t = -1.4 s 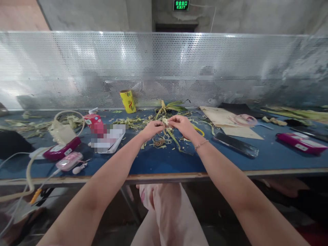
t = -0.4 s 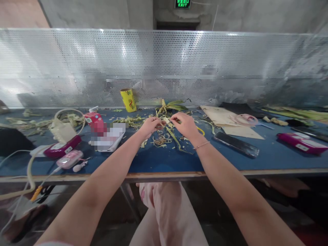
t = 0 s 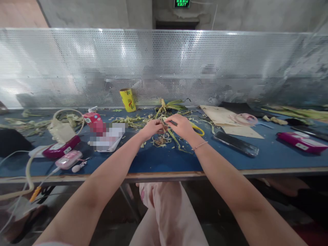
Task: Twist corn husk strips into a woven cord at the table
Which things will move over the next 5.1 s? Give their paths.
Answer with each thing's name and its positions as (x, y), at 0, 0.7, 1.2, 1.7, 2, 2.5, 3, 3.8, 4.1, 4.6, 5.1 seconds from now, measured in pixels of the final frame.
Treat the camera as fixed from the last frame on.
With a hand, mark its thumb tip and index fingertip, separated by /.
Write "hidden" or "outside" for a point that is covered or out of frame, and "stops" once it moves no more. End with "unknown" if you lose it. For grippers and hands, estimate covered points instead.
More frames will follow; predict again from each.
left hand: (166, 127)/(166, 127) (165, 123)/(163, 124) (163, 121)/(160, 122) (161, 124)/(161, 122) (163, 124)/(162, 124) (165, 125)/(164, 125) (166, 126)/(165, 125) (167, 124)/(164, 125) (167, 124)/(164, 126) (166, 126)/(165, 127) (166, 122)/(164, 123)

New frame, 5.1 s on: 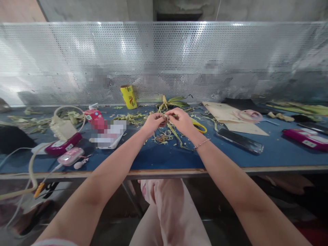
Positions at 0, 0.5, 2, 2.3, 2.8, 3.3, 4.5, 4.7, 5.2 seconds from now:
right hand: (170, 117)/(165, 116) (169, 117)/(166, 116) (167, 118)/(165, 119) (168, 118)/(162, 119) (169, 120)/(166, 122) (171, 117)/(167, 119) (171, 119)/(167, 121) (171, 120)/(167, 121) (170, 119)/(168, 118)

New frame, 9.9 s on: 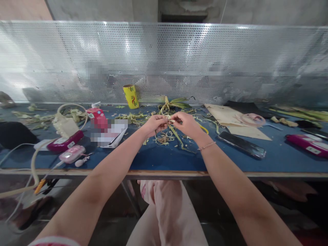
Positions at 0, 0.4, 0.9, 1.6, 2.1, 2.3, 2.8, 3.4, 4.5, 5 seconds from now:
right hand: (173, 122)/(171, 121) (174, 122)/(172, 121) (174, 120)/(171, 119) (171, 121)/(171, 119) (172, 121)/(172, 121) (172, 121)/(173, 121) (173, 120)/(170, 120) (173, 119)/(169, 120) (175, 116)/(172, 118) (174, 115)/(173, 117)

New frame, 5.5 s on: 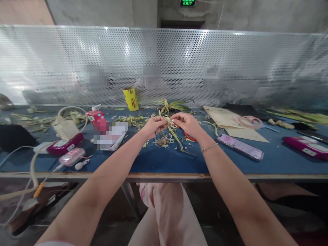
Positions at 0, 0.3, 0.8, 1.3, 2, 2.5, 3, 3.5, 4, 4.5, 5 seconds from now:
left hand: (169, 121)/(166, 122) (169, 121)/(165, 122) (164, 119)/(163, 122) (167, 123)/(166, 124) (171, 123)/(168, 124) (168, 123)/(167, 124) (168, 126)/(167, 127) (167, 126)/(167, 127) stops
right hand: (173, 121)/(171, 120) (171, 122)/(172, 119) (169, 125)/(167, 126) (170, 123)/(167, 123) (172, 120)/(169, 121) (171, 122)/(167, 123) (172, 126)/(169, 126) (171, 127)/(170, 126) (170, 128)/(170, 126) stops

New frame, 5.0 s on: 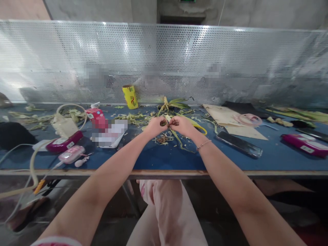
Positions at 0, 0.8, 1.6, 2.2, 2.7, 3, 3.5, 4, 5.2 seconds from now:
left hand: (166, 126)/(167, 127) (169, 124)/(168, 126) (169, 124)/(168, 125) (170, 125)/(169, 126) (169, 124)/(169, 125) (169, 123)/(169, 124) (171, 123)/(169, 123) (171, 121)/(169, 123) (168, 119)/(168, 121)
right hand: (170, 127)/(169, 125) (170, 127)/(170, 127) (170, 125)/(170, 126) (171, 125)/(171, 126) (171, 127)/(170, 127) (171, 126)/(169, 126) (171, 124)/(169, 126) (172, 123)/(172, 121) (172, 120)/(167, 120)

